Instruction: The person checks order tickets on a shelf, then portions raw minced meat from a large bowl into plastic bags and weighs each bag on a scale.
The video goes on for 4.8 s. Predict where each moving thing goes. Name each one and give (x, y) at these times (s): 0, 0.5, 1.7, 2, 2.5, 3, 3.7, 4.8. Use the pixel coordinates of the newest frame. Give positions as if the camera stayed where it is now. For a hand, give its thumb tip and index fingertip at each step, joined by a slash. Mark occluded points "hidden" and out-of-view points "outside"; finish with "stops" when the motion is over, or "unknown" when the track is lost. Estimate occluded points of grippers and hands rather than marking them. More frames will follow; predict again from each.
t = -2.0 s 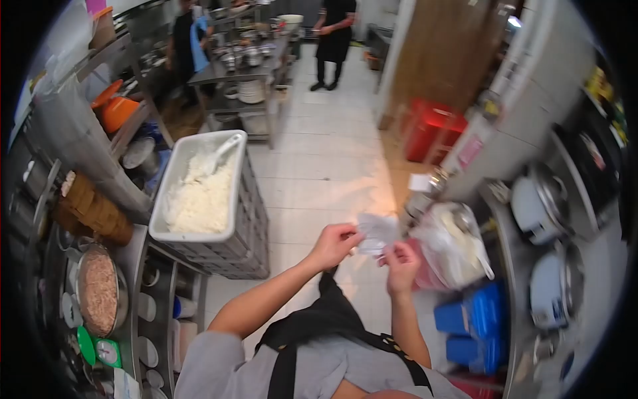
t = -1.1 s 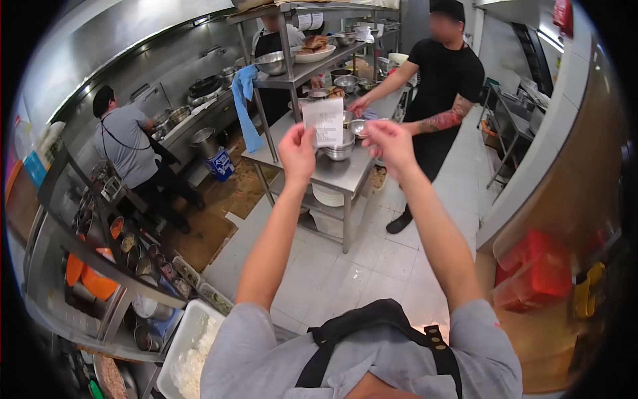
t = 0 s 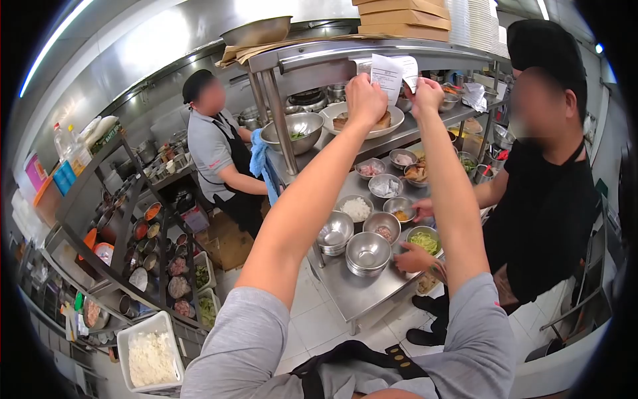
white paper order ticket: (387, 78) (383, 86) (325, 81) (330, 82) (317, 89) (298, 100) hidden hidden
left hand: (377, 82)/(373, 84) (374, 85)/(369, 87) (323, 78)/(321, 81) (334, 88)/(306, 77) (329, 339)/(330, 335) outside outside unknown
right hand: (419, 73)/(420, 74) (419, 74)/(416, 65) (412, 66)/(415, 64) (411, 134)/(417, 121) (329, 258)/(324, 244) outside outside unknown

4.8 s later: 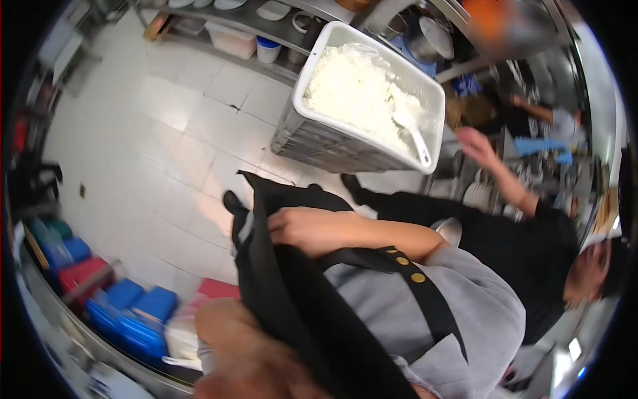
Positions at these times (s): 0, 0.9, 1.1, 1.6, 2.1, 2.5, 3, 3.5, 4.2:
left hand: outside (128, 113)/(121, 101) (157, 96)/(160, 100) outside outside outside outside outside outside
right hand: (287, 245)/(249, 236) (236, 47)/(233, 38) (217, 35)/(212, 27) (234, 40)/(240, 46) (170, 77)/(178, 82) (218, 24)/(225, 25) outside outside outside

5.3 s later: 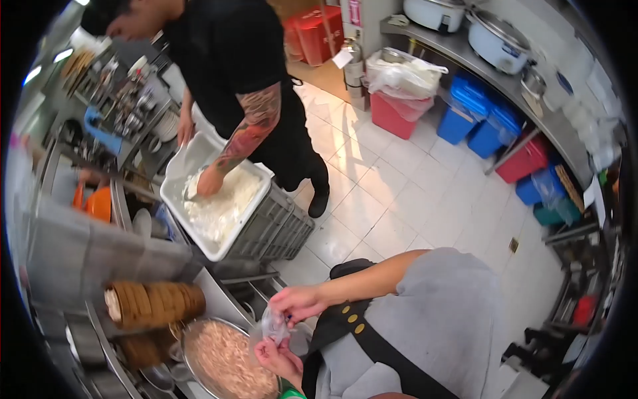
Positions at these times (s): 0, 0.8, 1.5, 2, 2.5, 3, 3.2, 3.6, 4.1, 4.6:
clear plastic bag: (274, 327) (242, 356) outside outside outside outside outside outside outside outside
left hand: (267, 336)/(270, 337) (243, 368)/(237, 369) outside outside outside outside outside outside outside outside
right hand: (275, 311)/(277, 313) (241, 350)/(221, 351) outside outside/(266, 396) (229, 337)/(220, 348) (226, 357)/(219, 366) (237, 356)/(230, 362) (226, 361)/(217, 365) (217, 357)/(215, 357) (218, 364)/(207, 369)

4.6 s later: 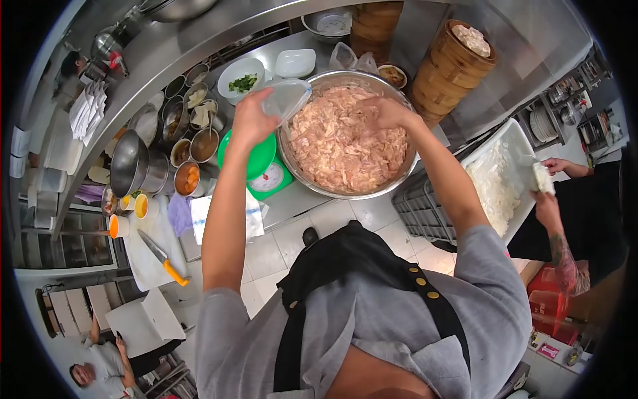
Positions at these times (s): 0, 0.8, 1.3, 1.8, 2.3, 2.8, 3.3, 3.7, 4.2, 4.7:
clear plastic bag: (286, 101) (313, 97) (315, 104) (344, 92) (331, 94) (308, 95) (318, 105) (249, 136) (237, 147) (237, 149)
handful of raw minced meat: hidden (383, 124) (388, 122) (384, 74) (331, 78) (307, 97) (318, 101) (250, 138) (239, 154) (241, 158)
left hand: (277, 116)/(272, 88) (307, 110)/(298, 82) (309, 114)/(298, 96) (341, 106)/(330, 72) (337, 94)/(320, 69) (322, 99)/(306, 67) (322, 111)/(312, 75) (244, 136)/(240, 106) (225, 152)/(226, 129) (232, 143)/(231, 126)
right hand: (369, 129)/(359, 104) (379, 122)/(376, 113) (386, 131)/(380, 120) (383, 55)/(377, 53) (335, 65)/(325, 62) (316, 66)/(311, 62) (324, 66)/(319, 60) (361, 138)/(361, 133) (354, 113)/(351, 110) (339, 128)/(336, 124)

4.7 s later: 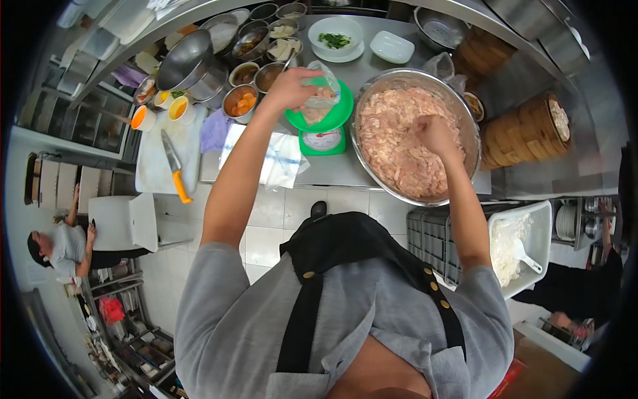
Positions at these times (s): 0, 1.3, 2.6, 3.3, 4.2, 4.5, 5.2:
clear plastic bag: (318, 96) (315, 94) (318, 95) (375, 51) (404, 55) (413, 56) (413, 56)
handful of raw minced meat: (317, 106) (314, 101) (318, 105) (367, 58) hidden hidden hidden
left hand: (317, 87)/(322, 72) (305, 76)/(311, 62) (295, 99)/(300, 76) (377, 43)/(376, 40) (406, 37)/(402, 34) (219, 143)/(216, 138) (222, 127)/(217, 120)
right hand: (416, 128)/(415, 123) (403, 78)/(402, 73) (406, 136)/(405, 121) (426, 177)/(430, 161) (437, 177)/(439, 167) (437, 161)/(439, 143) (425, 163)/(428, 143)

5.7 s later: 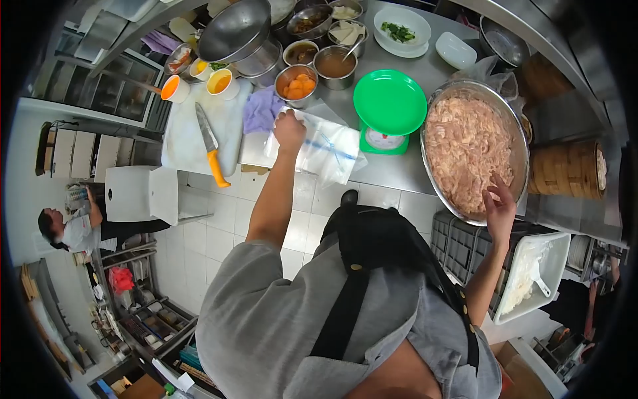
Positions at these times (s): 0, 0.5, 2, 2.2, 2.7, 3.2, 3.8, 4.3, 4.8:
clear plastic bag: (317, 146) (317, 148) (431, 166) (437, 167) (471, 110) (412, 84) (400, 81) (408, 86) (411, 81)
left hand: (298, 118)/(294, 115) (288, 127)/(285, 122) (426, 155)/(425, 153) (414, 141)/(422, 142) (455, 116)/(462, 112) (396, 80)/(399, 64) (390, 80)/(394, 47) (393, 85)/(403, 56) (398, 81)/(407, 50)
right hand: (487, 190)/(493, 173) (477, 183)/(482, 162) (463, 171)/(459, 162) (467, 169)/(459, 154) (492, 124)/(505, 99) (448, 145)/(450, 113) (508, 143)/(506, 130) (483, 163)/(477, 139) (536, 146)/(535, 132)

